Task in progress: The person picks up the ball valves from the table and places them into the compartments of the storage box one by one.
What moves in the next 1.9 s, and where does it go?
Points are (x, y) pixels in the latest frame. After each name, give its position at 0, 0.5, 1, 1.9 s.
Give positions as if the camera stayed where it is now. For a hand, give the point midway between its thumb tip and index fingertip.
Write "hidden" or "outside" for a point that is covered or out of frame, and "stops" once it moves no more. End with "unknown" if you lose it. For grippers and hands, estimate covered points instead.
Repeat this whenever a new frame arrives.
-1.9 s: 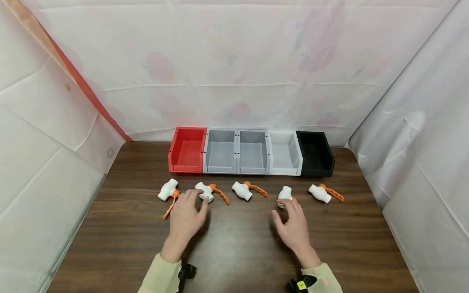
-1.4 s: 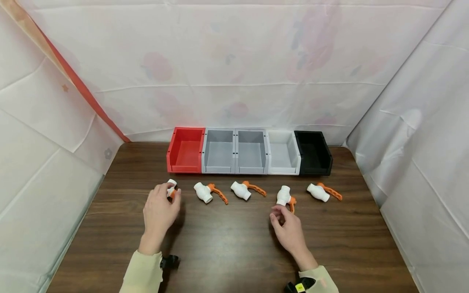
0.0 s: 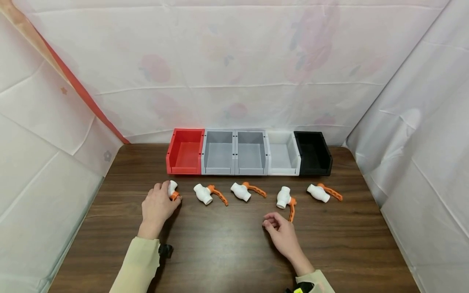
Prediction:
white ball valve with orange handle: (171, 190) (173, 187) (176, 178) (181, 154)
left hand: (167, 192) (168, 189) (172, 179) (177, 153)

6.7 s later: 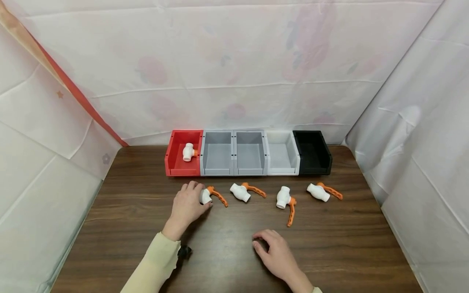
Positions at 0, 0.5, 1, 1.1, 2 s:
white ball valve with orange handle: (205, 195) (205, 195) (205, 191) (205, 189) (211, 166)
left hand: (200, 198) (200, 198) (198, 193) (199, 192) (205, 167)
right hand: (246, 242) (249, 241) (256, 236) (258, 235) (275, 224)

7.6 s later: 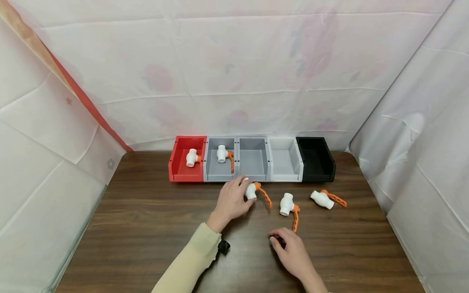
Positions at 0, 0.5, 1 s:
white ball valve with orange handle: (251, 191) (252, 176) (250, 160)
left hand: (247, 191) (248, 177) (245, 160)

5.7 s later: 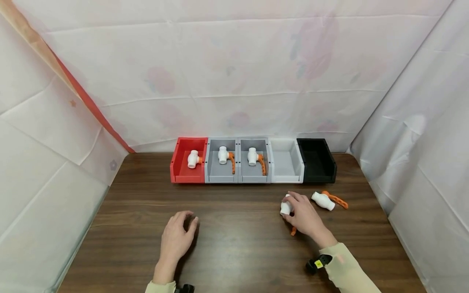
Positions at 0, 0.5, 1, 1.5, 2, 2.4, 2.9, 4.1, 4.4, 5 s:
white ball valve with orange handle: (287, 206) (288, 202) (292, 177) (286, 156) stops
left hand: (189, 218) (197, 217) (213, 221) (215, 222) (201, 220) (198, 220) (197, 221) (201, 220) (210, 221) (207, 221)
right hand: (278, 210) (279, 207) (282, 181) (277, 161) (276, 158) (273, 160) (273, 160) (310, 198) (320, 202) (316, 202)

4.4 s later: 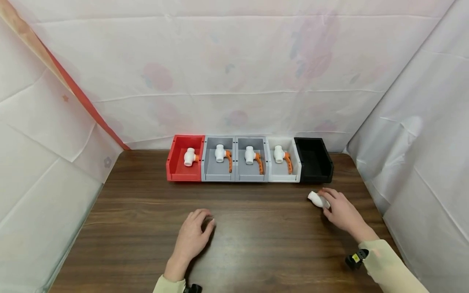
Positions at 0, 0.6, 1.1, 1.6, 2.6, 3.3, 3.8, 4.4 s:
white ball valve with orange handle: (320, 200) (320, 201) (320, 201) (320, 199) (316, 154) (310, 156) (306, 154) (306, 152)
left hand: (207, 219) (204, 220) (204, 220) (202, 222) (219, 230) (217, 229) (213, 231) (211, 232)
right hand: (316, 201) (313, 201) (312, 202) (311, 203) (308, 158) (303, 157) (302, 154) (302, 154)

